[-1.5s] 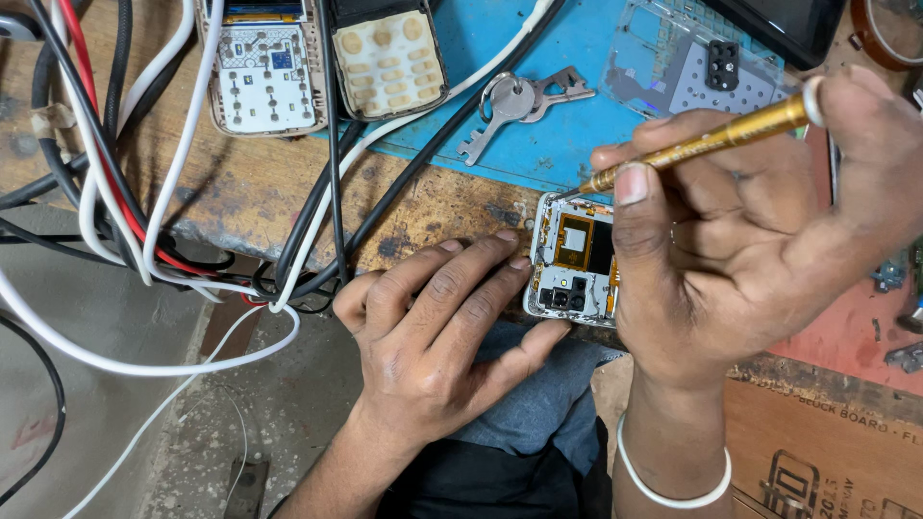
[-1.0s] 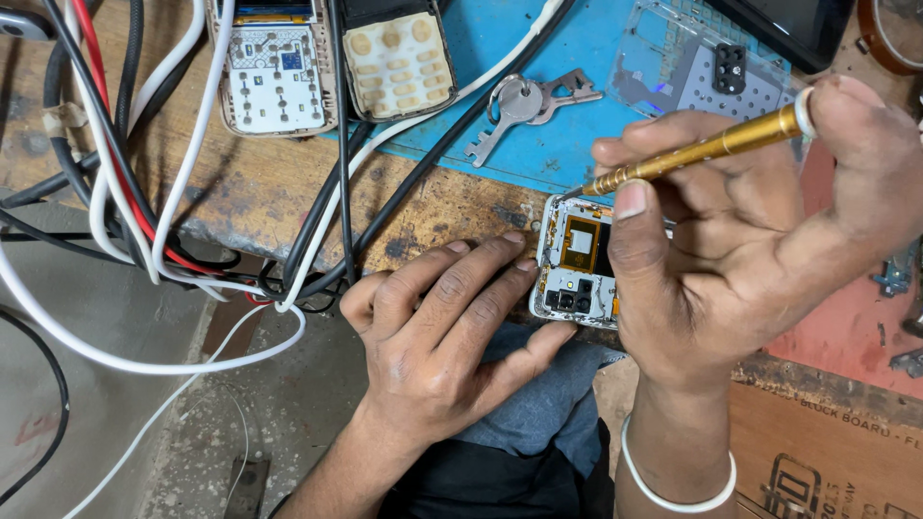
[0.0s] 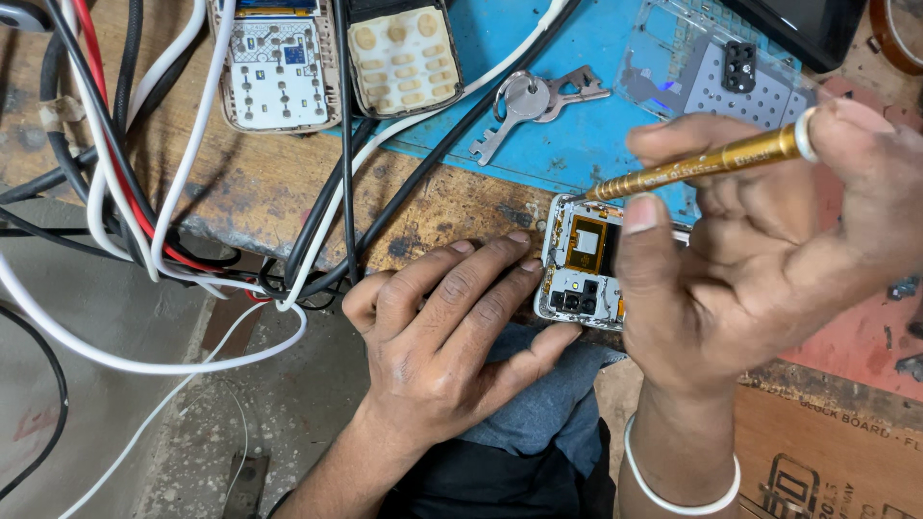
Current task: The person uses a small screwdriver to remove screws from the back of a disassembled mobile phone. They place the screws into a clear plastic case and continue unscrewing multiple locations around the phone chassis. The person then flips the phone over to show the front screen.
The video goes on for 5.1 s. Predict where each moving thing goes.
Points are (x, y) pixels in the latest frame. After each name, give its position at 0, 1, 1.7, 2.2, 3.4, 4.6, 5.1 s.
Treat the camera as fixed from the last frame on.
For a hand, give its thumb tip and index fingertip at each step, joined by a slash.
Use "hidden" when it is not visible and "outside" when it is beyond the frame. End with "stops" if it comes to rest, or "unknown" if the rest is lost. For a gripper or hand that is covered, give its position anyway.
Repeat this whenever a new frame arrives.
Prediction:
gold precision screwdriver: (695, 166) (706, 148) (767, 158) (817, 168) (792, 182) (823, 202) (877, 233)
smartphone with back cover removed: (611, 268) (611, 268) (611, 268) (663, 287) (666, 282) (658, 274) (658, 274)
left hand: (570, 328)/(530, 265) (569, 327)/(531, 264) (573, 328)/(534, 267) (547, 277)/(532, 252) (550, 272)/(535, 244) (554, 270)/(545, 241) (616, 265)/(639, 224)
right hand: (633, 183)/(836, 122) (625, 183)/(893, 86) (700, 174)/outside (710, 179)/(905, 126) (725, 200)/outside (748, 215)/outside (903, 242)/outside

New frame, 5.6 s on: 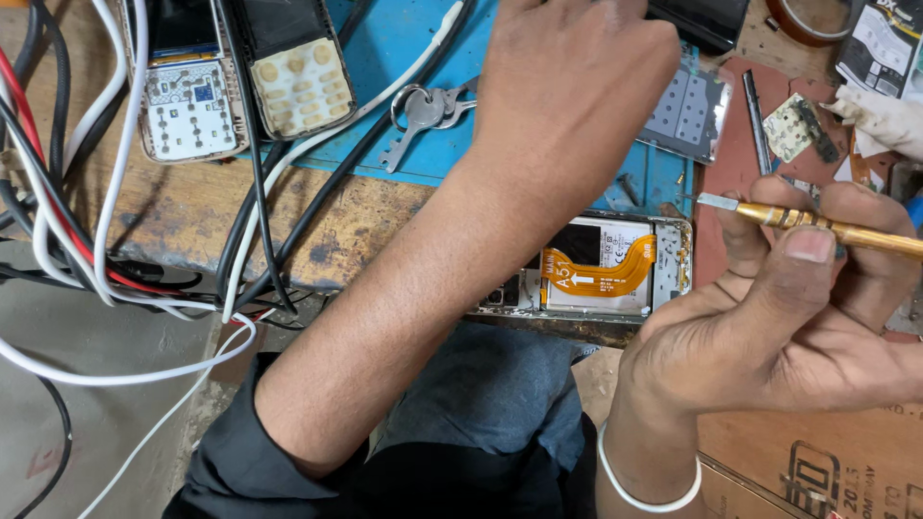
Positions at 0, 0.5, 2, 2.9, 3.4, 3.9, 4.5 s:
gold precision screwdriver: (836, 231) (622, 278) (564, 280) (543, 296) (534, 300) (555, 283) (654, 267)
left hand: (634, 53)/(627, 60) (483, 340)/(469, 277) (466, 329)/(446, 308) (462, 328)/(439, 312) (464, 328)/(441, 312) (468, 325)/(442, 312) (450, 340)/(458, 312)
right hand: (830, 223)/(883, 240) (568, 296)/(742, 253) (552, 304)/(590, 197) (526, 314)/(616, 276) (519, 311)/(612, 279) (517, 309)/(622, 248) (577, 285)/(780, 251)

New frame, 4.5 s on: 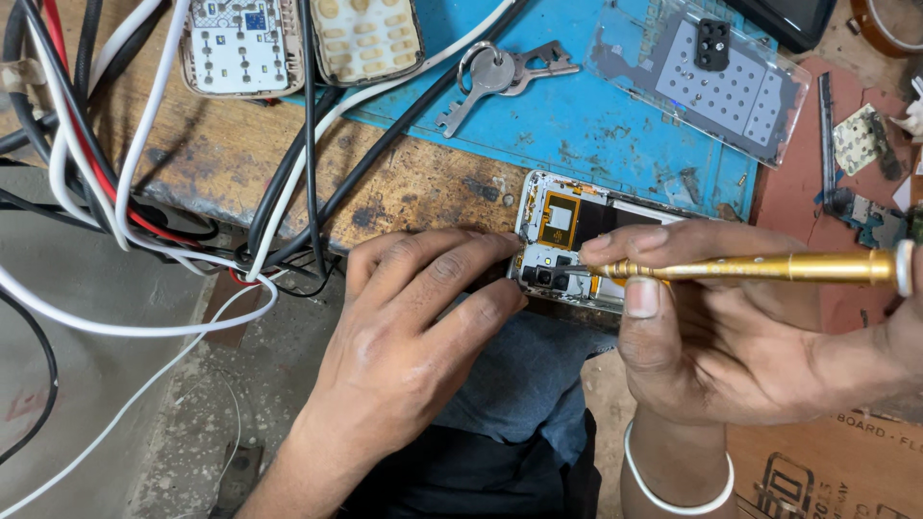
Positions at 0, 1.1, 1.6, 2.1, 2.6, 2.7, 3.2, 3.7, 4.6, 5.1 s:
gold precision screwdriver: (738, 268) (787, 254) (792, 242) (795, 241) (725, 246) (653, 262) (629, 258) (600, 258) (619, 258) (752, 252)
left hand: (496, 323)/(512, 294) (501, 317)/(470, 297) (511, 299)/(489, 283) (500, 300)/(493, 258) (503, 329)/(479, 284) (504, 339)/(491, 278) (504, 313)/(481, 277) (506, 308)/(478, 279) (504, 306)/(477, 277) (495, 316)/(503, 284)
right hand: (634, 279)/(915, 263) (683, 264)/outside (706, 259)/outside (719, 257)/outside (631, 271)/(881, 233) (595, 285)/(799, 226) (573, 279)/(752, 229) (550, 282)/(705, 218) (573, 277)/(746, 217) (664, 261)/(892, 265)

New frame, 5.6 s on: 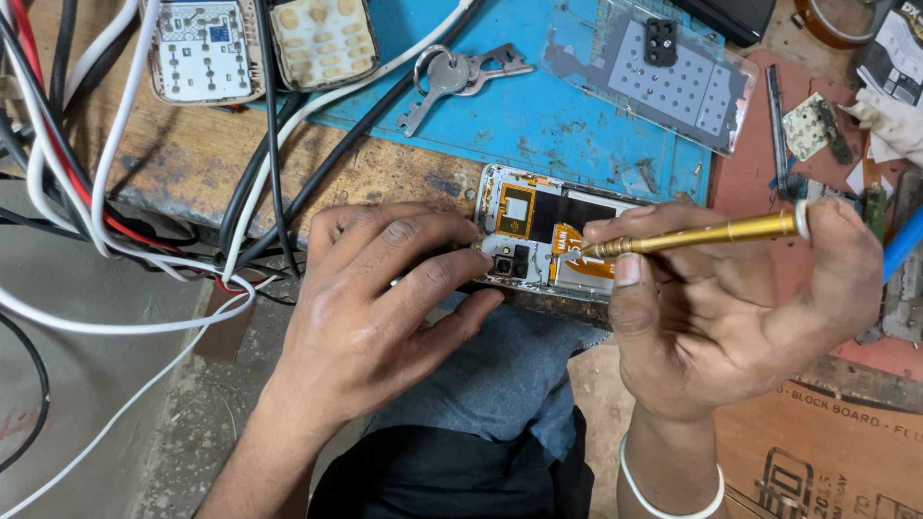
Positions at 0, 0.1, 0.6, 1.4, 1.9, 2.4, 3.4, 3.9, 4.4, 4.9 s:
gold precision screwdriver: (687, 238) (686, 241) (701, 247) (820, 262) (827, 268) (823, 264) (837, 268) (844, 277) (856, 280) (836, 276)
left hand: (488, 303)/(479, 263) (490, 305)/(481, 265) (504, 308)/(495, 258) (571, 262)/(541, 274) (563, 270)/(568, 226) (572, 261)/(545, 263) (565, 260)/(566, 240) (653, 109)/(679, 56) (624, 120)/(629, 107) (534, 326)/(518, 312)
right hand: (638, 267)/(807, 238) (637, 265)/(794, 238) (656, 270)/(843, 250) (757, 267)/outside (754, 273)/outside (754, 269)/outside (770, 272)/outside (787, 277)/outside (801, 281)/outside (782, 273)/outside

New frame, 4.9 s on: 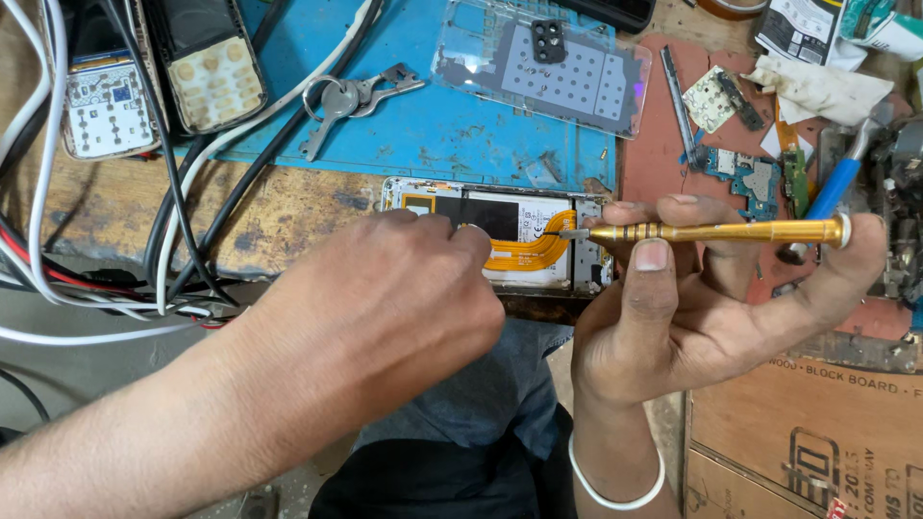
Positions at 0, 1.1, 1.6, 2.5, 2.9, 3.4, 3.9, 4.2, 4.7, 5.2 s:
gold precision screwdriver: (707, 232) (764, 253) (790, 256) (697, 216) stops
smartphone with back cover removed: (499, 238) (499, 238) (499, 238) (480, 267) (510, 261) (520, 270) (536, 274) (578, 249) (489, 93) (474, 90)
left hand: (438, 325)/(421, 315) (468, 157)/(442, 133) (553, 41)/(546, 23) (450, 196)/(437, 138) (415, 259)/(418, 215) (486, 309)/(520, 246) (477, 299)/(486, 259) (509, 279)/(496, 212) (503, 126)/(466, 11) (488, 129)/(429, 19)
right hand: (651, 238)/(843, 241) (709, 251)/(912, 276) (763, 226)/(866, 269) (532, 334)/(547, 261) (582, 298)/(594, 258) (577, 306)/(594, 263) (588, 298)/(635, 263) (667, 278)/(762, 218) (610, 230)/(600, 184) (544, 271)/(565, 228)

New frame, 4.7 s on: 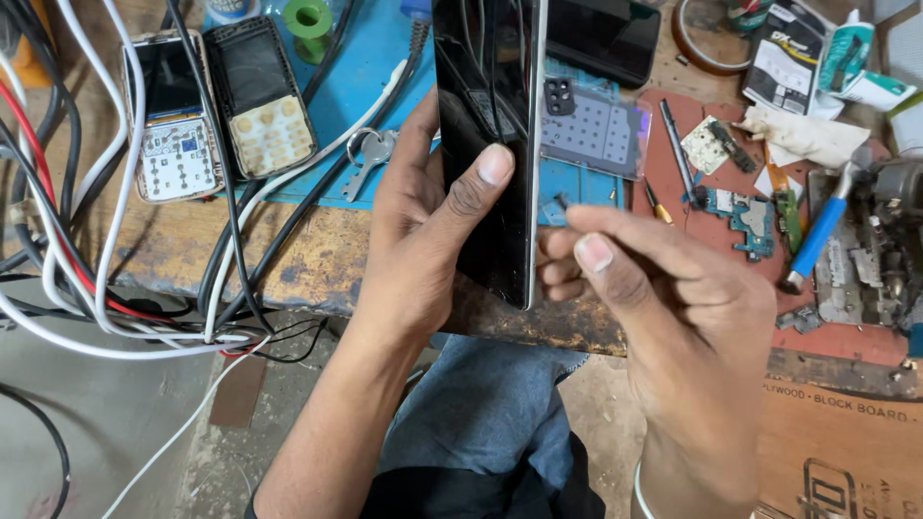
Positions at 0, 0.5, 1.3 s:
smartphone with back cover removed: (487, 137) (474, 134) (502, 111)
left hand: (500, 162)/(466, 73) (487, 165)/(436, 80) (518, 157)/(418, 75)
right hand: (594, 245)/(584, 208) (541, 286)/(557, 247) (550, 246)/(558, 209)

